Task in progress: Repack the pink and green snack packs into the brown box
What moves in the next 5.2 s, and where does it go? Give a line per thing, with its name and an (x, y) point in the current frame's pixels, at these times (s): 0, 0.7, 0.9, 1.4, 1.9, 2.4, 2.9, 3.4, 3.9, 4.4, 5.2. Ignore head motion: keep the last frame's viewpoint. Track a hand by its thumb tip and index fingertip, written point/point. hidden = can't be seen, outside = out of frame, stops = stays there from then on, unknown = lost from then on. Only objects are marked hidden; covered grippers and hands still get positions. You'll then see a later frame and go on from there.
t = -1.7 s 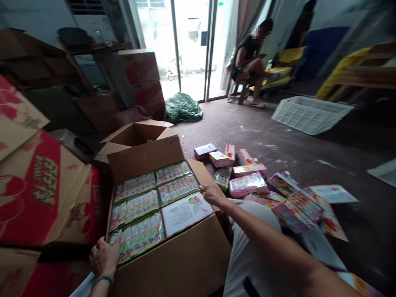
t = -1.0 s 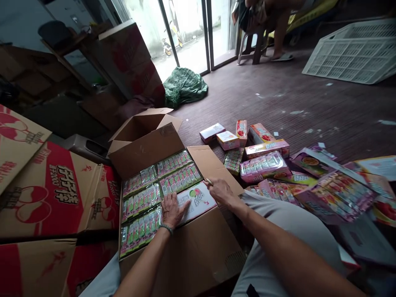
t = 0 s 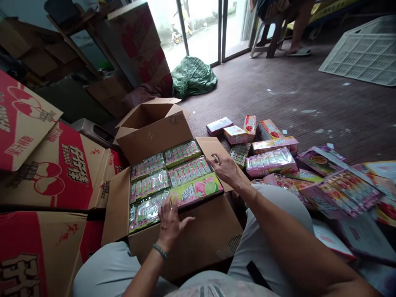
green snack pack: (196, 191) (157, 207) (150, 207) (143, 213) (142, 213) (168, 203) (244, 163) hidden hidden hidden hidden
green snack pack: (189, 171) (189, 171) (189, 171) (189, 171) (189, 171) (189, 171) (194, 174) (200, 194) (206, 193) (205, 191) (235, 150)
green snack pack: (147, 212) (147, 212) (147, 212) (147, 212) (147, 212) (147, 212) (147, 212) (147, 212) (147, 212) (147, 212) (157, 212)
small utility knife: (216, 158) (178, 182) (180, 178) (185, 167) (189, 157) (205, 166) (220, 175) (206, 182) (213, 183) (220, 184) (203, 185)
left hand: (191, 217)/(180, 198) (150, 227)/(135, 211) (151, 226)/(130, 214) (147, 224)/(130, 216) (145, 226)/(130, 216) (152, 222)/(137, 204) (191, 187)/(182, 167) (194, 210)/(184, 187) (186, 209)/(177, 195) (186, 211)/(177, 196) (139, 208)/(133, 213)
right hand: (210, 160)/(211, 160) (179, 184)/(182, 186) (159, 209)/(158, 207) (136, 221)/(140, 223) (192, 169)/(195, 174) (178, 201)/(167, 185) (217, 176)/(218, 165) (207, 182)/(207, 180) (181, 204)/(183, 204) (224, 183)/(226, 185) (219, 159)/(228, 149)

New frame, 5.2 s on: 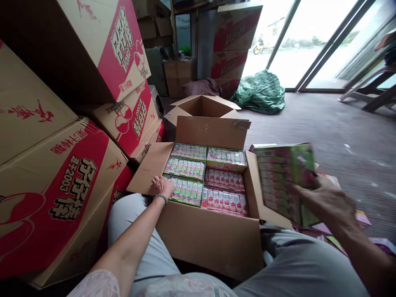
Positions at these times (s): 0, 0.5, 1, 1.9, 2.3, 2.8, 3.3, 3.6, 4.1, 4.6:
green snack pack: (286, 183) (297, 189) stops
green snack pack: (184, 191) (189, 189) (192, 189) (220, 192) (224, 200) (214, 189) (248, 187) (274, 186) stops
green snack pack: (184, 168) (184, 168) (184, 168) (184, 168) (184, 168) (184, 168) (184, 168) (187, 169) (185, 191) (184, 193)
small utility knife: (244, 196) (233, 190) hidden hidden hidden (279, 205) hidden hidden hidden hidden
left hand: (170, 179)/(164, 179) (179, 167)/(171, 169) (187, 178)/(175, 170) (197, 200)/(193, 185) (201, 203)/(202, 188) (203, 194)/(198, 180) (237, 166)/(225, 164) (192, 176)/(185, 158) (191, 182)/(185, 175) (190, 190)/(186, 181)
right hand: (286, 183)/(298, 180) (227, 186)/(229, 195) (219, 184)/(218, 193) (204, 191)/(204, 193) (242, 197)/(240, 198) (289, 212)/(281, 210) (242, 191)/(238, 194) (240, 186)/(234, 187) (234, 188)/(231, 190) (236, 186)/(232, 189)

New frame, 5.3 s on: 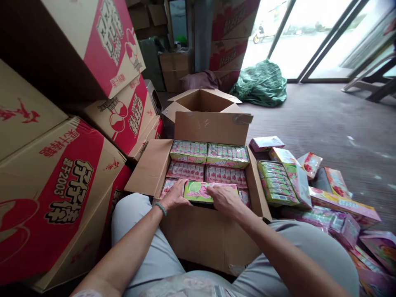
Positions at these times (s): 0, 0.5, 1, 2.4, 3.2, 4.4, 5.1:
green snack pack: (210, 193) (212, 193) (206, 183) (288, 167) stops
green snack pack: (228, 154) (228, 154) (228, 154) (234, 161) (224, 192) (259, 168) (324, 168)
left hand: (191, 205)/(191, 182) (187, 200)/(189, 185) (191, 190)/(186, 179) (231, 161)/(225, 153) (208, 199)/(203, 178) (244, 173)/(232, 170) (197, 156)/(192, 140)
right hand: (214, 194)/(211, 195) (207, 191)/(207, 195) (259, 193)/(256, 194) (242, 200)/(236, 201) (218, 190)/(216, 192) unknown

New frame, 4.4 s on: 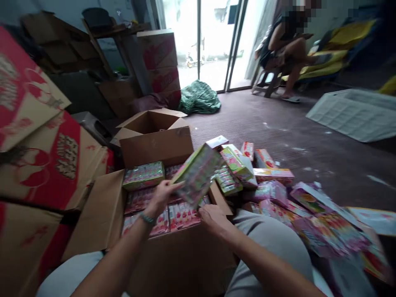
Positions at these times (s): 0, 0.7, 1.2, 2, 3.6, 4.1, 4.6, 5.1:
green snack pack: (198, 174) (255, 152) stops
green snack pack: (144, 175) (146, 176) (149, 194) (193, 210) (256, 174) stops
pink snack pack: (187, 188) (187, 188) (187, 188) (187, 188) (188, 187) (190, 184) (194, 179) (182, 210)
left hand: (183, 185)/(178, 185) (154, 178)/(145, 164) (141, 200)/(137, 184) (163, 227)/(159, 207) (178, 182)/(171, 184) (181, 181)/(171, 181) (197, 169)/(187, 164) (163, 228)/(162, 202)

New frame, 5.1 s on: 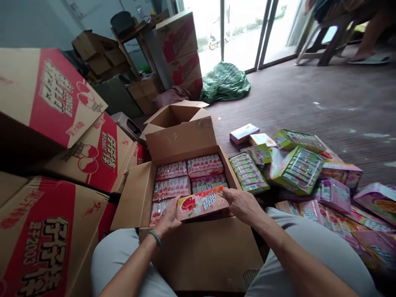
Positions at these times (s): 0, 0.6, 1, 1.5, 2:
pink snack pack: (203, 204) (209, 203) (205, 202) (242, 154) (294, 164)
left hand: (184, 218)/(182, 194) (188, 213)/(183, 200) (190, 214)/(182, 197) (217, 175)/(214, 168) (177, 176)/(171, 177)
right hand: (226, 196)/(225, 199) (186, 208)/(188, 211) (261, 188)/(261, 193) (216, 211)/(215, 214) (218, 209)/(215, 213)

